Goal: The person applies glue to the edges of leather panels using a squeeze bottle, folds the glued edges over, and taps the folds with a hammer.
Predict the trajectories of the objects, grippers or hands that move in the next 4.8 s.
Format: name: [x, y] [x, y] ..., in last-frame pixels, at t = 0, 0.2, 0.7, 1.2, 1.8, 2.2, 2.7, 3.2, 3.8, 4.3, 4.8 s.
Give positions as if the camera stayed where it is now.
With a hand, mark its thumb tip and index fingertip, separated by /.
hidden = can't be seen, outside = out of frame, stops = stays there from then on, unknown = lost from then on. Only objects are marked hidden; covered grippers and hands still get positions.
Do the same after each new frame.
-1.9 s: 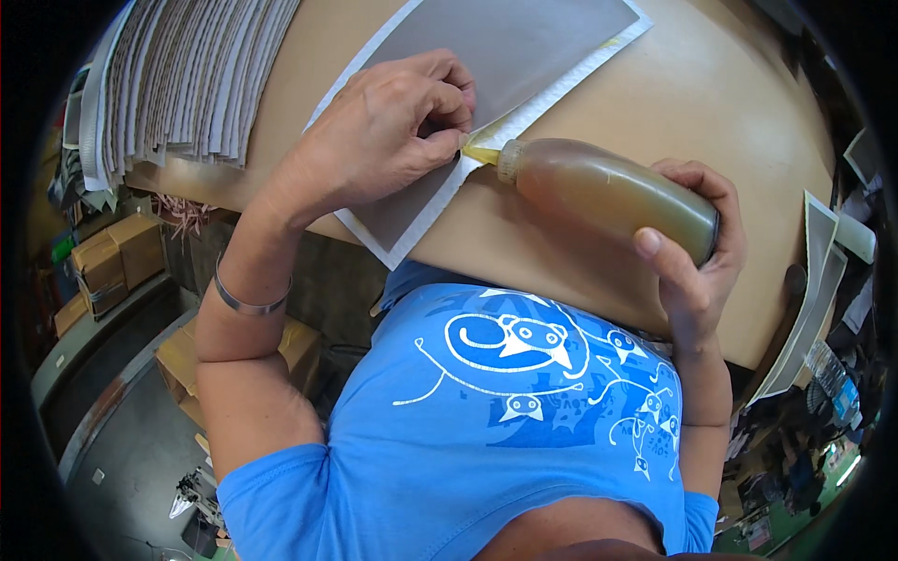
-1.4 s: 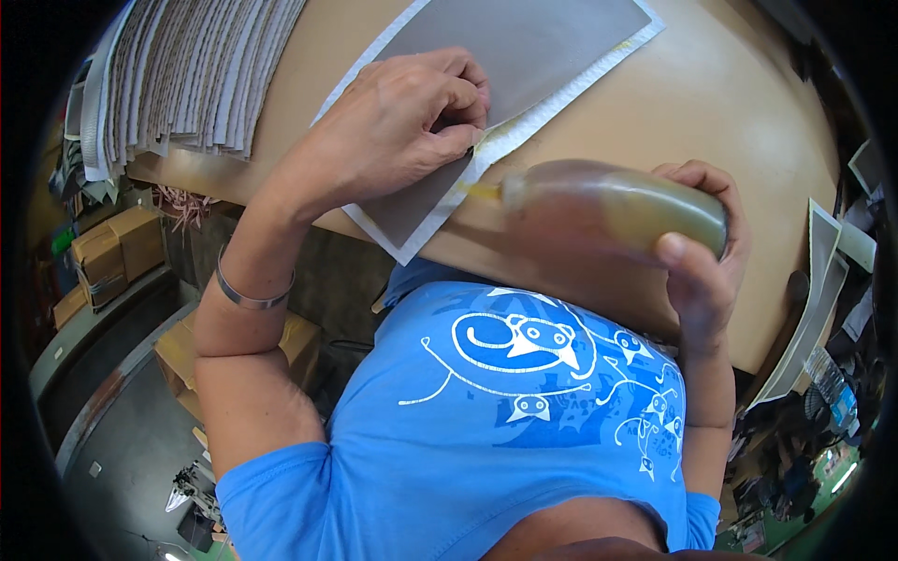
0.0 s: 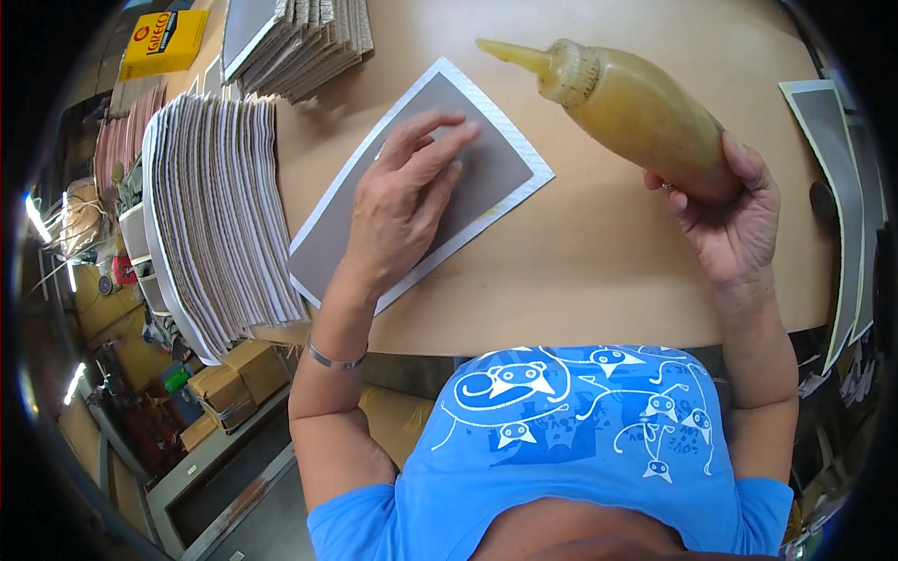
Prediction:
squeeze bottle of amber glue: [643, 121] [644, 120] [639, 123] [655, 150] [630, 157] [624, 178] [625, 169] [610, 121] [699, 139] [721, 25] [684, 23]
gray leather panel with white border: [418, 194] [417, 190] [414, 194] [416, 224] [414, 223] [415, 227] [421, 222] [417, 225] [419, 218] [438, 188] [487, 159]
left hand: [451, 173]/[472, 139] [450, 151]/[491, 121] [471, 157]/[485, 140] [500, 189]/[488, 187] [483, 196]/[478, 196] [487, 195]/[481, 194] [485, 193]/[481, 193] [487, 191]/[482, 191] [547, 221]/[498, 130] [583, 158]/[535, 59] [500, 178]/[456, 113]
right hand: [733, 133]/[675, 115] [734, 134]/[676, 115] [739, 141]/[678, 108] [726, 160]/[702, 106] [680, 165]/[675, 103] [676, 190]/[672, 101] [692, 217]/[683, 111] [647, 137]/[650, 67] [769, 142]/[716, 115] [788, 77]/[710, 34] [756, 68]/[675, 24]

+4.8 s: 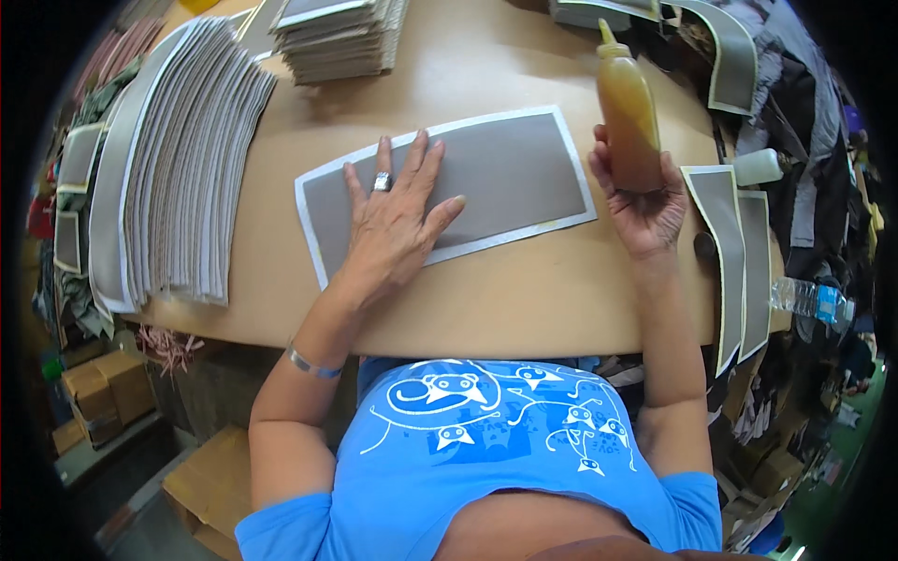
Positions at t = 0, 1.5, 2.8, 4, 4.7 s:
squeeze bottle of amber glue: [629, 121] [668, 121] stops
gray leather panel with white border: [449, 189] [462, 198] [443, 201] [474, 185] [461, 195]
left hand: [456, 206]/[435, 146] [399, 247]/[395, 173] [371, 237]/[350, 158] [363, 219]/[333, 150] [384, 245]/[367, 169]
right hand: [669, 155]/[619, 122] [636, 138]/[668, 115] [519, 158]/[531, 97] [343, 223]/[356, 140] [528, 164]/[540, 117]

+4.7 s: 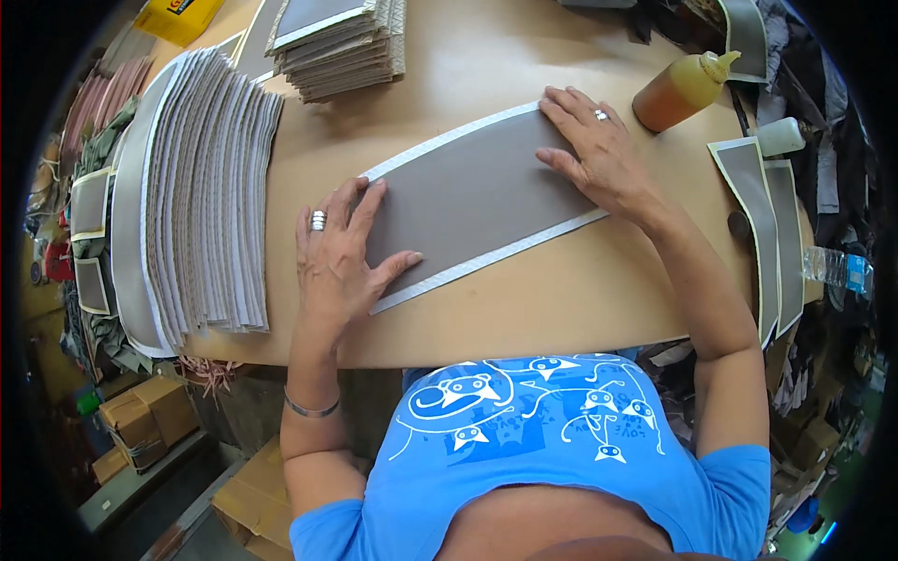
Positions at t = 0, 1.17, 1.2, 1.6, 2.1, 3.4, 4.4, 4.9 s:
gray leather panel with white border: [474, 196] [409, 199] [415, 195] [422, 183] [420, 184] [448, 200] [454, 203] [440, 207]
dark metal hammer: [739, 229] [739, 229] [739, 229] [739, 229] [739, 229] [590, 123] [631, 183] [559, 233]
left hand: [405, 255]/[376, 184] [389, 283]/[342, 217] [386, 280]/[339, 215] unknown
right hand: [538, 155]/[544, 105] [511, 191]/[511, 91] [499, 187]/[498, 87] [473, 177]/[476, 105] [709, 282]/[731, 261] [597, 151]/[594, 99] [637, 195]/[637, 159] [584, 237]/[556, 198]

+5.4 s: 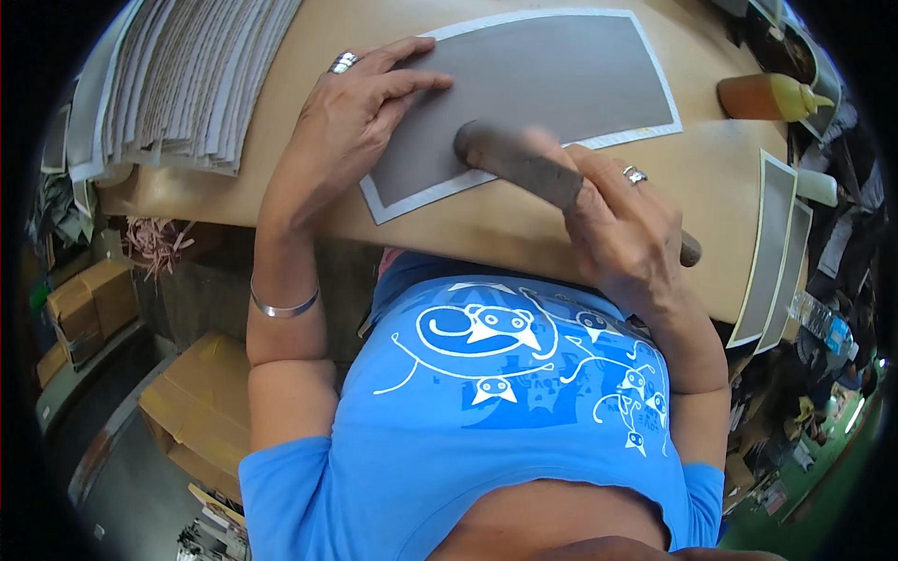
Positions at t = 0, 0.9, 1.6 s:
gray leather panel with white border: [512, 101] [478, 84] [482, 86]
dark metal hammer: [568, 192] [384, 89] [387, 20]
left hand: [398, 89]/[432, 78] [437, 225]/[429, 181] [414, 179]/[393, 123]
right hand: [554, 201]/[521, 141] [430, 124]/[374, 74] [406, 38]/[364, 3]

